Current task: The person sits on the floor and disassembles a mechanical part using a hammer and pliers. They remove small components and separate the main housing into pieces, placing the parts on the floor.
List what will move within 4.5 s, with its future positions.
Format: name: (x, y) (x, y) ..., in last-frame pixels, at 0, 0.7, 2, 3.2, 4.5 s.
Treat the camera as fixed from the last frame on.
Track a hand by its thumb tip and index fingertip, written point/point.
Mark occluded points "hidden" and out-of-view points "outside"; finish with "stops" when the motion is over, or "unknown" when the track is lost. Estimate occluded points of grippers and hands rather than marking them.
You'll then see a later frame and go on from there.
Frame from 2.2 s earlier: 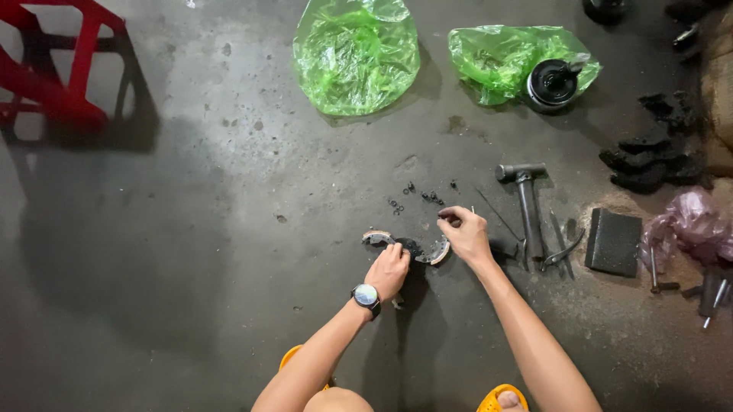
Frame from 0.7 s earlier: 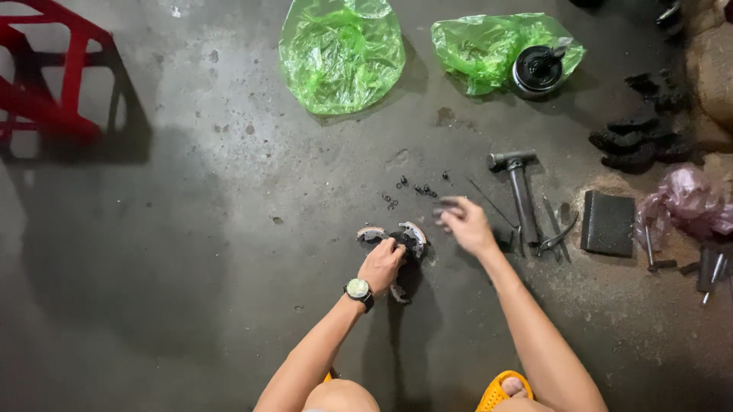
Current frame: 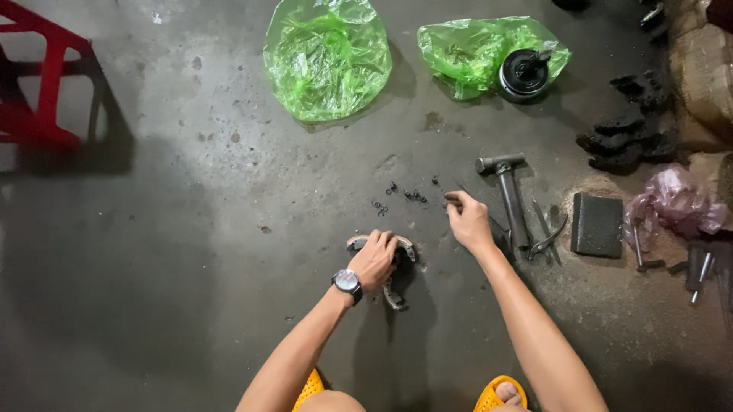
small black spring: (435, 181) (435, 181) (435, 181) (435, 181) (410, 239)
left hand: (391, 268)/(394, 239) (398, 254)/(380, 225) (396, 256)/(376, 229) (381, 275)/(395, 230) (392, 264)/(385, 227)
right hand: (447, 205)/(446, 195) (412, 229)/(412, 221) (441, 232)/(440, 213) (457, 205)/(457, 196) (413, 242)/(413, 233)

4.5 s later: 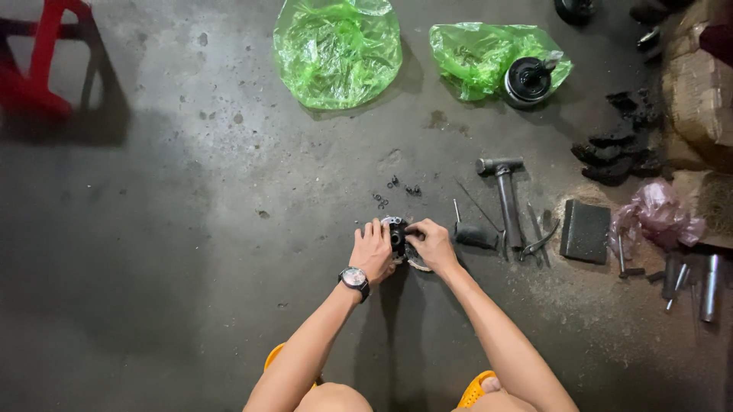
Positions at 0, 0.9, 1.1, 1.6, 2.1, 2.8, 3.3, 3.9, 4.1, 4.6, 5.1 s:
right hand: (409, 237)/(409, 228) (414, 231)/(414, 228) (414, 230)/(416, 229) (411, 234)/(412, 228) (410, 232)/(414, 226) (423, 236)/(418, 217) (410, 239)/(410, 226) (408, 225)/(428, 219) (406, 228)/(426, 222) (420, 226)/(424, 216) (410, 234)/(413, 225)

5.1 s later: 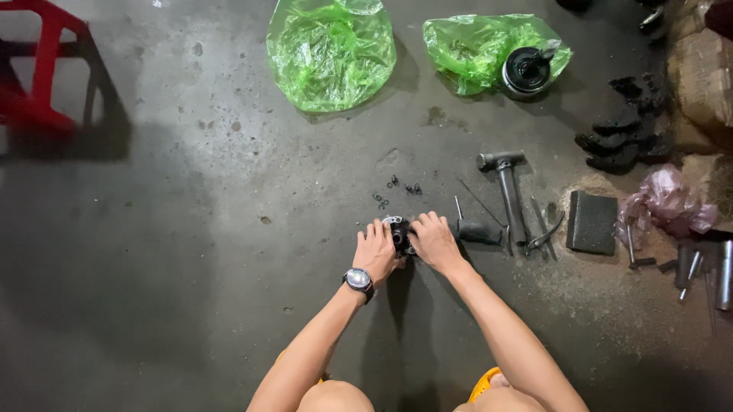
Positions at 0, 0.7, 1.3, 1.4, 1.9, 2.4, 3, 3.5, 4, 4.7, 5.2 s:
round metal clutch assembly with shoes: (399, 237) (403, 240) (409, 228) (409, 234) (409, 240) (418, 251) (414, 230) (413, 251) (409, 236) (406, 239) (398, 231)
left hand: (400, 263)/(384, 221) (408, 264)/(394, 215) (414, 265)/(402, 200) (413, 270)/(402, 204) (415, 277)/(405, 210) (411, 282)/(424, 228) (418, 272)/(411, 192) (411, 288)/(413, 215) (412, 275)/(404, 198) (409, 275)/(399, 207) (402, 251)/(416, 219)
right hand: (411, 235)/(415, 226) (432, 224)/(430, 212) (414, 253)/(416, 205) (411, 262)/(416, 207) (415, 265)/(418, 207) (438, 226)/(414, 223) (417, 263)/(421, 197) (433, 240)/(411, 222) (410, 272)/(412, 198) (408, 269)/(412, 206) (439, 195)/(437, 195)

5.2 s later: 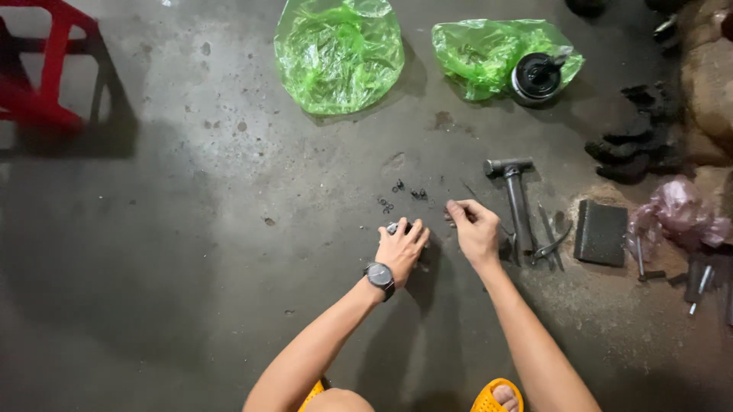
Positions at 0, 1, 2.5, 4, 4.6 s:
left hand: (409, 261)/(424, 229) (378, 207)/(383, 198) (378, 200)/(381, 197) (372, 201)/(377, 198) (376, 197)/(383, 193)
right hand: (449, 207)/(447, 207) (420, 197)/(425, 195) (403, 231)/(410, 227) (413, 217)/(412, 211) (395, 210)/(398, 205)

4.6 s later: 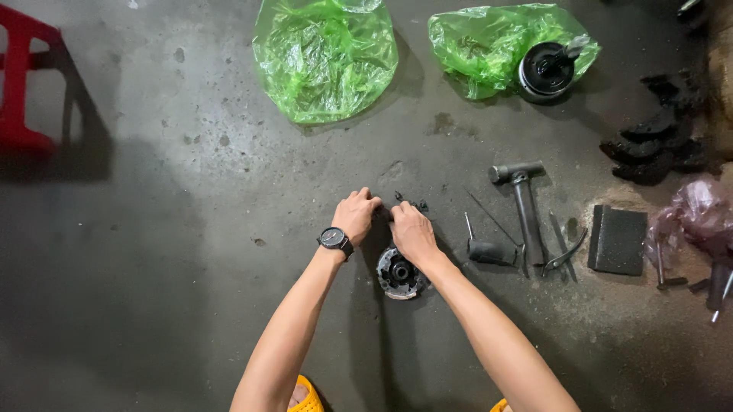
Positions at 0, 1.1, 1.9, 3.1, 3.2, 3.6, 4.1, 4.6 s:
metal pliers: (562, 257) (562, 257) (562, 257) (559, 241) (550, 241) (591, 247) (436, 260) (398, 252)
left hand: (372, 210)/(378, 205) (383, 269)/(385, 263) (385, 285)/(386, 279) (380, 219)/(379, 216) (385, 224)/(384, 221) (392, 241)/(393, 235) (379, 239)/(380, 233) (381, 245)/(380, 241)
right hand: (392, 223)/(395, 217) (421, 277)/(422, 270) (420, 269)/(423, 262) (547, 239)/(560, 238) (531, 246)/(555, 244) (581, 246)/(587, 247) (432, 256)/(425, 259) (399, 259)/(405, 270)

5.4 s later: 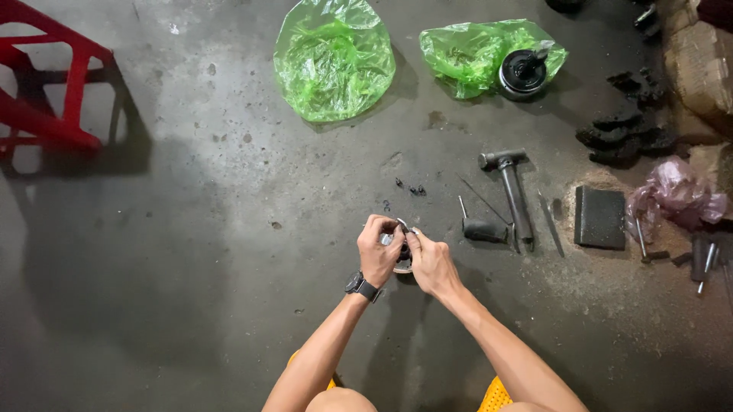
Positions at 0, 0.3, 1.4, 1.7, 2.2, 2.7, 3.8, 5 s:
metal pliers: (409, 233) (414, 230) (422, 228) (421, 229) (418, 235) (411, 239) (413, 236) (437, 224)
left hand: (399, 226)/(393, 224) (398, 233)/(396, 232) (390, 222)/(397, 214) (410, 237)/(414, 232) (393, 225)/(397, 223) (399, 231)/(400, 230) (405, 232)/(401, 228) (417, 241)/(422, 240)
right hand: (409, 234)/(411, 233) (414, 235)/(416, 243) (421, 233)/(419, 241) (424, 232)/(418, 243) (427, 239)/(419, 251) (417, 246)/(418, 253) (418, 243)/(427, 254) (430, 238)/(430, 245)

